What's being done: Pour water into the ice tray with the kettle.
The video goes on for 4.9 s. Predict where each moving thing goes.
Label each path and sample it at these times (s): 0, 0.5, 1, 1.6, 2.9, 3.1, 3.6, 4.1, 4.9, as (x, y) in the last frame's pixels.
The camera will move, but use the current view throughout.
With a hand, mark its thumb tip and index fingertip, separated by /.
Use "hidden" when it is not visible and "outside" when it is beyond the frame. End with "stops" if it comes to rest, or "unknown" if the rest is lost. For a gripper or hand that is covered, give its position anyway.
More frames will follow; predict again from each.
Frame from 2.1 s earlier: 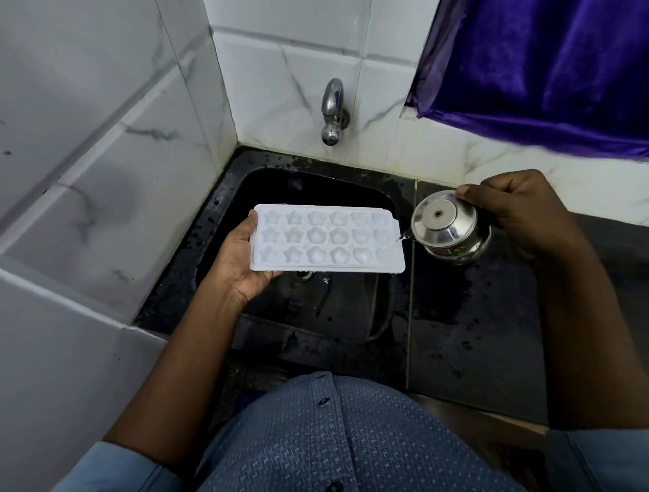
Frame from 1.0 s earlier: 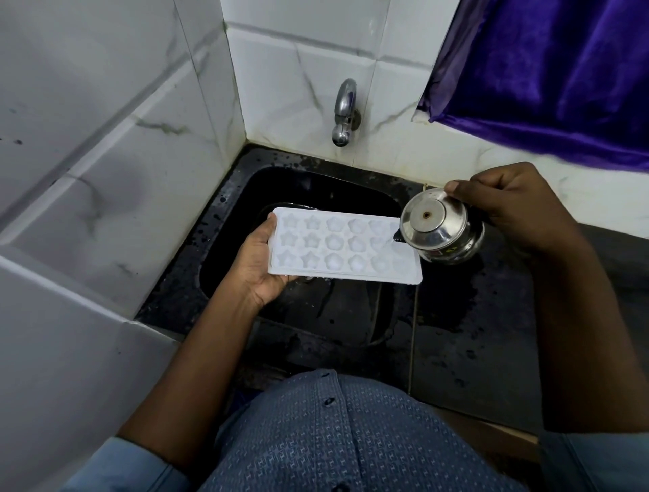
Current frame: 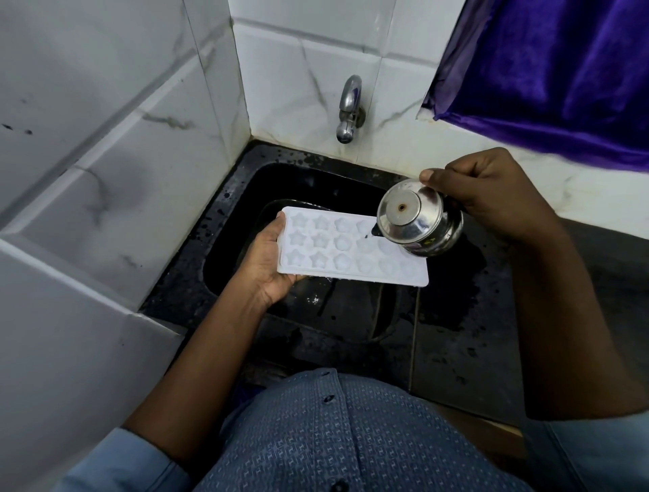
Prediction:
white ice tray: (353, 246) (355, 248) (360, 248) (361, 246) (356, 250) (350, 248) (345, 247) (355, 263) (392, 284)
small steel-lidded kettle: (419, 218) (405, 216) (395, 215) (382, 214) (394, 220) (429, 230) (491, 259) (480, 270) (471, 264)
left hand: (284, 212)/(312, 222) (286, 216)/(317, 226) (290, 216)/(317, 226) (290, 217)/(319, 225) (286, 221)/(315, 231) (280, 216)/(309, 228) (278, 217)/(305, 223) (290, 235)/(315, 240) (330, 254)/(361, 260)
right hand: (422, 174)/(455, 207) (407, 171)/(443, 203) (393, 171)/(435, 203) (380, 167)/(426, 198) (406, 168)/(424, 208) (447, 179)/(462, 222) (536, 235)/(542, 257) (505, 265)/(510, 267) (508, 263)/(515, 266)

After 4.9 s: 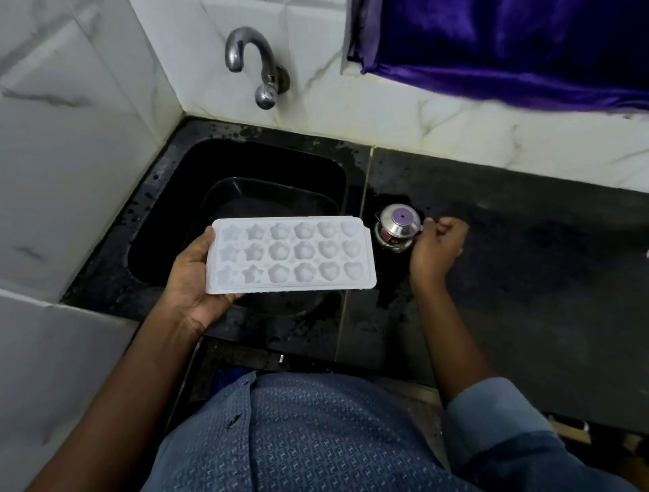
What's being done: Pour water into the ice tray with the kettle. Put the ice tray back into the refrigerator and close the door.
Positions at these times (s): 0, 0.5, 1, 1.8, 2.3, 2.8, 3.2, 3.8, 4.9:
white ice tray: (291, 254) (311, 267) (249, 292) outside outside outside hidden hidden hidden
left hand: (216, 226)/(252, 231) (236, 241)/(273, 245) (154, 303)/(198, 289) outside outside unknown
right hand: (429, 223)/(438, 225) (395, 231)/(359, 241) (306, 232)/(292, 237) (89, 428)/(104, 426) outside outside unknown

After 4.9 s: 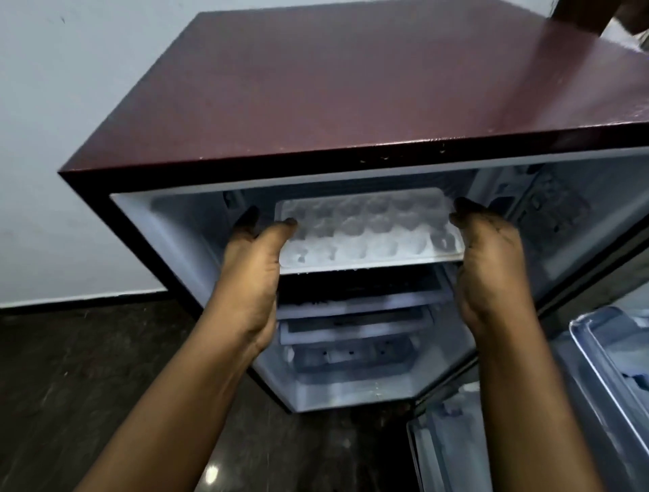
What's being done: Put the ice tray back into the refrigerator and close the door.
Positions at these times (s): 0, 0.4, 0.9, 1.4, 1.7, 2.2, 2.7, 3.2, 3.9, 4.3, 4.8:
white ice tray: (368, 230) (359, 211) (351, 198) (347, 185) (349, 181) hidden hidden hidden hidden hidden hidden
maroon refrigerator door: (573, 401) (573, 401) (573, 401) (573, 401) (573, 401) (573, 401) (573, 401) (573, 401) (573, 401) outside outside
left hand: (296, 218)/(277, 213) (305, 199)/(301, 188) (335, 227)/(315, 193) (351, 249)/(337, 188) (357, 243)/(338, 177) (351, 288)/(338, 222) (345, 396)/(342, 293) outside unknown
right hand: (448, 215)/(441, 201) (429, 189)/(417, 185) (392, 213)/(418, 181) (362, 226)/(381, 184) (356, 223)/(382, 174) (358, 240)/(387, 196) (366, 372)/(403, 300) unknown

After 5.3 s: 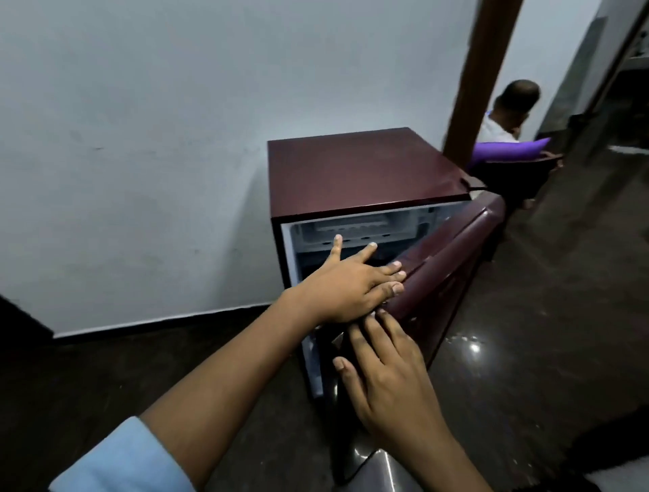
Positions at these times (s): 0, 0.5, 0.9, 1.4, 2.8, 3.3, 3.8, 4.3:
maroon refrigerator door: (421, 304) (401, 290) (394, 281) (386, 275) (378, 266) (378, 258) (371, 258) (358, 268)
left hand: (396, 283)/(404, 271) (288, 211)/(299, 199) (287, 196)/(302, 186) (313, 203)/(331, 194) (319, 203)/(328, 186) (319, 201)/(327, 185) (319, 202)/(327, 186) (317, 194)/(325, 192)
right hand: (344, 356)/(353, 324) (299, 295)/(308, 264) (281, 268)/(297, 242) (280, 265)/(298, 241) (319, 286)/(309, 293) (322, 276)/(296, 294) (321, 275)/(294, 294) (331, 275)/(316, 288)

